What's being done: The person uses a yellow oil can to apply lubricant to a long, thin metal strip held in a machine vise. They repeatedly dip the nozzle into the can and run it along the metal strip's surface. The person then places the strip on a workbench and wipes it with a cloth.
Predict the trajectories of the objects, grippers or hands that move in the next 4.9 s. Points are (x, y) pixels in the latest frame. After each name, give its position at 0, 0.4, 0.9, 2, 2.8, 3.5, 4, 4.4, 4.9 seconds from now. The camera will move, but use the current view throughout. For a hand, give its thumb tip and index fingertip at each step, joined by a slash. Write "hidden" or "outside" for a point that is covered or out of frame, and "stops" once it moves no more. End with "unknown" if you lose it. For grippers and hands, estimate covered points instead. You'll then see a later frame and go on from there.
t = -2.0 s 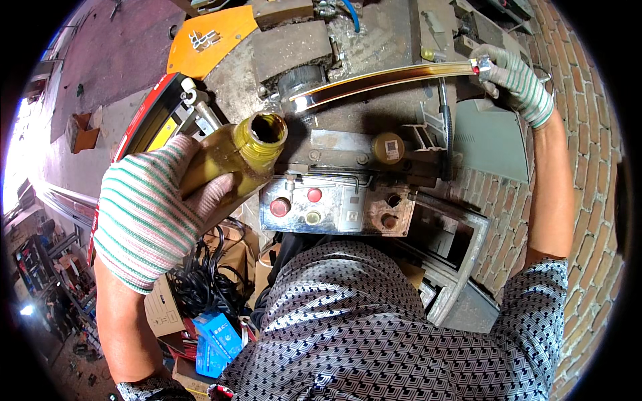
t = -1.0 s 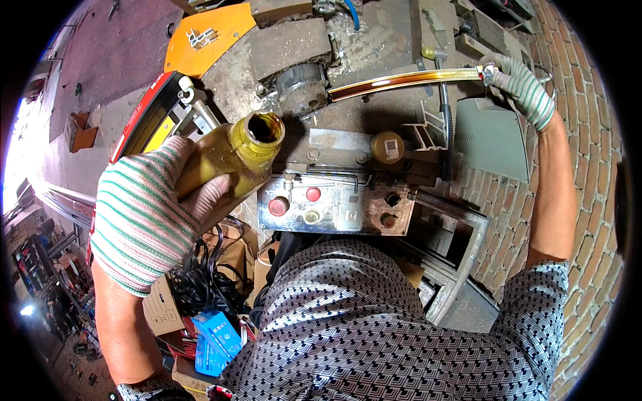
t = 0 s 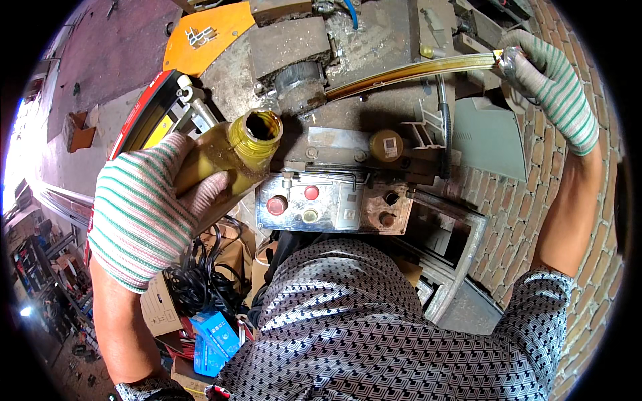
yellow plastic oil jug: (216, 166) (214, 166) (213, 168) (216, 165) (214, 164) (216, 166) (223, 165) (226, 168) (228, 172)
long thin gold metal strip: (416, 70) (418, 69) (424, 67) (441, 68) (441, 69) (420, 70) (369, 91) (326, 106) (297, 143)
left hand: (219, 186)/(192, 154) (218, 187)/(194, 155) (218, 187)/(193, 154) (219, 184)/(193, 154) (220, 184)/(194, 155) (216, 186)/(191, 155) (220, 186)/(195, 156) (228, 192)/(201, 164) (242, 210)/(218, 177)
right hand: (513, 59)/(503, 46) (517, 66)/(509, 47) (529, 74)/(522, 50) (544, 80)/(538, 56) (538, 79)/(526, 56) (526, 85)/(515, 77) (480, 70)/(470, 64) (390, 78)/(389, 70) (331, 132)/(324, 122)

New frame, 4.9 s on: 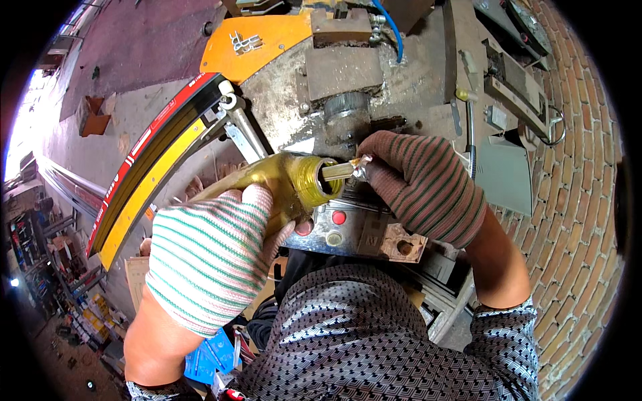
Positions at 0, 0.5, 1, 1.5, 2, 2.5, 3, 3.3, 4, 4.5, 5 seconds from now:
yellow plastic oil jug: (273, 192) (267, 200) (264, 199) (263, 199) (265, 202) (264, 197) (261, 198) (261, 197) (261, 197) stops
long thin gold metal strip: (340, 171) (365, 167) (386, 155) (401, 145) (437, 118) (440, 122) (443, 116) (451, 116) hidden hidden hidden
left hand: (283, 231)/(264, 197) (274, 238)/(253, 200) (279, 232)/(256, 190) (268, 231)/(239, 191) (261, 232)/(236, 193) (262, 228)/(235, 192) (254, 228)/(231, 190) (252, 227)/(231, 190) (253, 225)/(230, 190) (253, 223)/(232, 189) (251, 221)/(231, 184)
right hand: (374, 165)/(367, 154) (415, 152)/(406, 147) (466, 130)/(457, 132) (501, 125)/(491, 126) (522, 124)/(513, 117) (513, 126)/(507, 120) (517, 116)/(514, 116) (526, 116)/(522, 117) unknown

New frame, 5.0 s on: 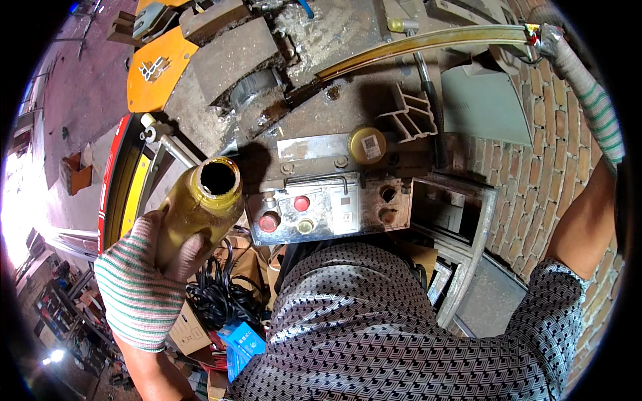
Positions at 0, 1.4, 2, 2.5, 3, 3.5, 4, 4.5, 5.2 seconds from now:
long thin gold metal strip: hidden hidden hidden (408, 59) (401, 63) (406, 62) (414, 65) (403, 80) (391, 89)
left hand: (192, 242)/(164, 214) (193, 237)/(165, 213) (194, 238)/(165, 213) (194, 237)/(164, 213) (194, 236)/(163, 212) (193, 237)/(164, 214) (193, 239)/(162, 214) (202, 240)/(168, 221) (207, 239)/(178, 223)

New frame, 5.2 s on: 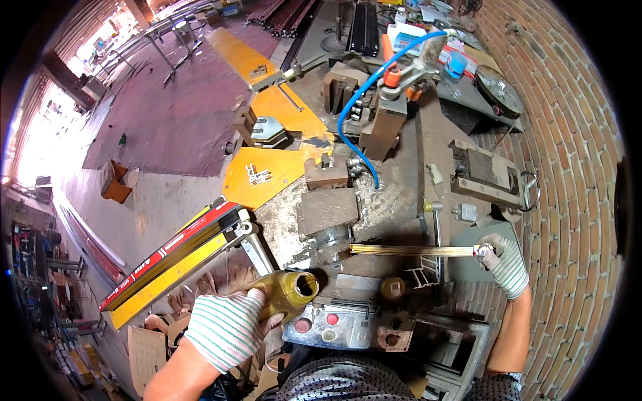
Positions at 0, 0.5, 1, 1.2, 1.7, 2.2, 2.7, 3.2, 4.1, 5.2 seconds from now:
yellow plastic oil jug: (276, 296) (277, 295) (273, 297) (273, 299) (272, 298) (273, 300) (271, 299) (273, 298) (269, 300) (261, 301)
long thin gold metal strip: (416, 251) (424, 247) (417, 240) (421, 239) (419, 242) (419, 241) (417, 243) (418, 243) (420, 239) (423, 231)
left hand: (275, 320)/(255, 301) (273, 319)/(257, 296) (267, 319)/(249, 295) (264, 319)/(250, 295) (264, 319)/(248, 295) (267, 318)/(249, 297) (264, 318)/(247, 296) (267, 319)/(249, 297) (265, 322)/(245, 302) (259, 321)/(236, 308)

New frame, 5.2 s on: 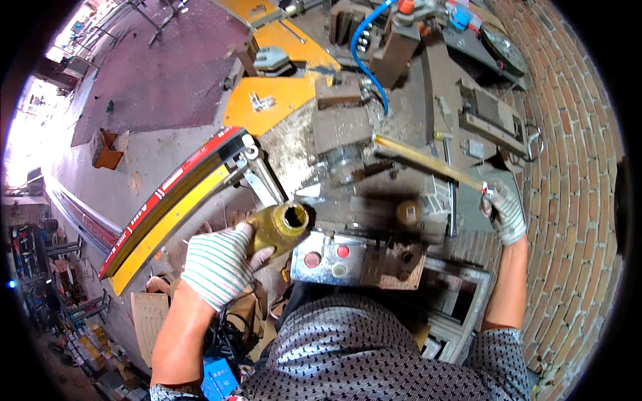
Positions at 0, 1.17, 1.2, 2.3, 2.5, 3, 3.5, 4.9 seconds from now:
yellow plastic oil jug: (270, 232) (244, 262) (242, 264) (247, 269) (248, 267) (238, 280) (242, 282) (244, 277)
long thin gold metal strip: (431, 162) (434, 160) (433, 159) (431, 167) (433, 167) (427, 154) (421, 147) (406, 157)
left hand: (268, 254)/(242, 242) (227, 282)/(216, 270) (227, 284)/(216, 272) (235, 285)/(227, 280) (237, 283)/(229, 278) (229, 293)/(219, 281) (231, 298)/(220, 284) (232, 290)/(225, 288)
right hand: (490, 190)/(485, 184) (504, 182)/(496, 177) (504, 180)/(496, 175) (502, 171)/(498, 166) (506, 171)/(500, 163) (501, 147)/(491, 135) (487, 132)/(476, 120) (466, 144)/(461, 134)

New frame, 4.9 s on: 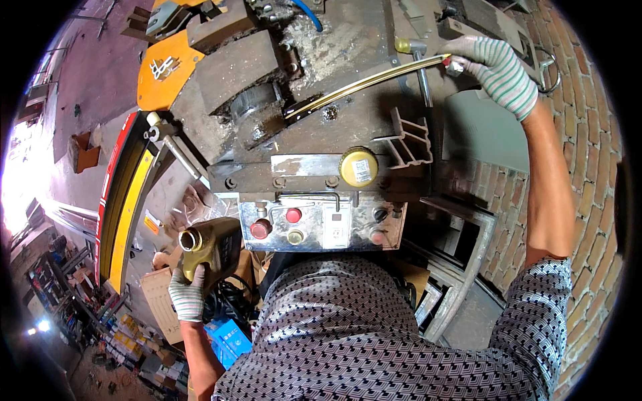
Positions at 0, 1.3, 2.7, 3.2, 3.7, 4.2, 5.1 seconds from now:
long thin gold metal strip: (367, 82) (379, 63) (377, 80) (371, 83) (366, 83) (384, 79) (405, 85)
right hand: (456, 60)/(447, 46) (485, 45)/(468, 31) (473, 66)/(455, 48) (465, 67)/(444, 51) (469, 66)/(443, 51) (481, 68)/(460, 50) (529, 93)/(508, 70)

